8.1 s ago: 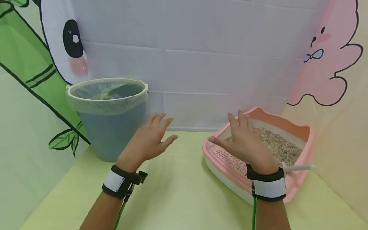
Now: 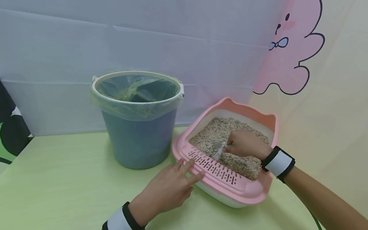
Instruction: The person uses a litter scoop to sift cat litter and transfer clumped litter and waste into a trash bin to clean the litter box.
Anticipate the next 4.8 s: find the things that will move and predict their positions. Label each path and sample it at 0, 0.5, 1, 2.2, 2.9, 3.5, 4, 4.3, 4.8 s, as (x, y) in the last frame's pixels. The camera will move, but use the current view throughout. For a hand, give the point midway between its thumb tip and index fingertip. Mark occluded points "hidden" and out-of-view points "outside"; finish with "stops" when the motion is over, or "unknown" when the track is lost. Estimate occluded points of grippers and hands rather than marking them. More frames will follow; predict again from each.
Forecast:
white slotted litter scoop: (220, 150) (214, 145) (209, 141) (231, 117) (235, 111) (237, 145) (248, 147) (245, 145) (246, 130)
right hand: (224, 153) (219, 147) (212, 146) (238, 132) (243, 127) (250, 146) (259, 147) (260, 148) (263, 140)

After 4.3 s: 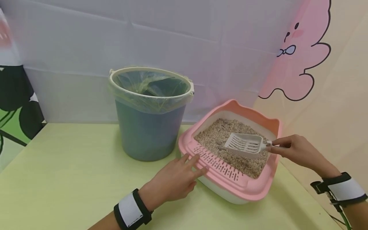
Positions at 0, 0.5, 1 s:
white slotted litter scoop: (248, 145) (250, 131) (222, 87)
right hand: (262, 148) (266, 141) (239, 96)

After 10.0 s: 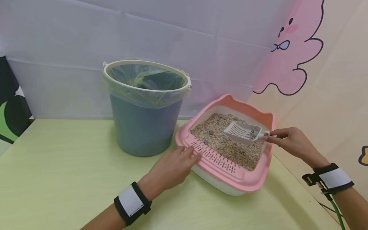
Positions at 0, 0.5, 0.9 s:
white slotted litter scoop: (246, 133) (246, 109) (201, 77)
right hand: (259, 138) (259, 116) (215, 83)

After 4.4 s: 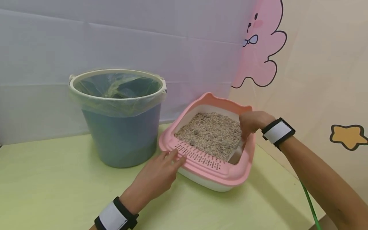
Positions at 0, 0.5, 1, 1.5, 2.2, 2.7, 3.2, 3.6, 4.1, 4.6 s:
white slotted litter scoop: (237, 151) (229, 148) (224, 142) (216, 137) (203, 132) (198, 129) (201, 127) (203, 128) (207, 119) (207, 117)
right hand: (241, 136) (235, 141) (228, 136) (220, 131) (207, 127) (201, 125) (205, 132) (206, 135) (211, 126) (210, 125)

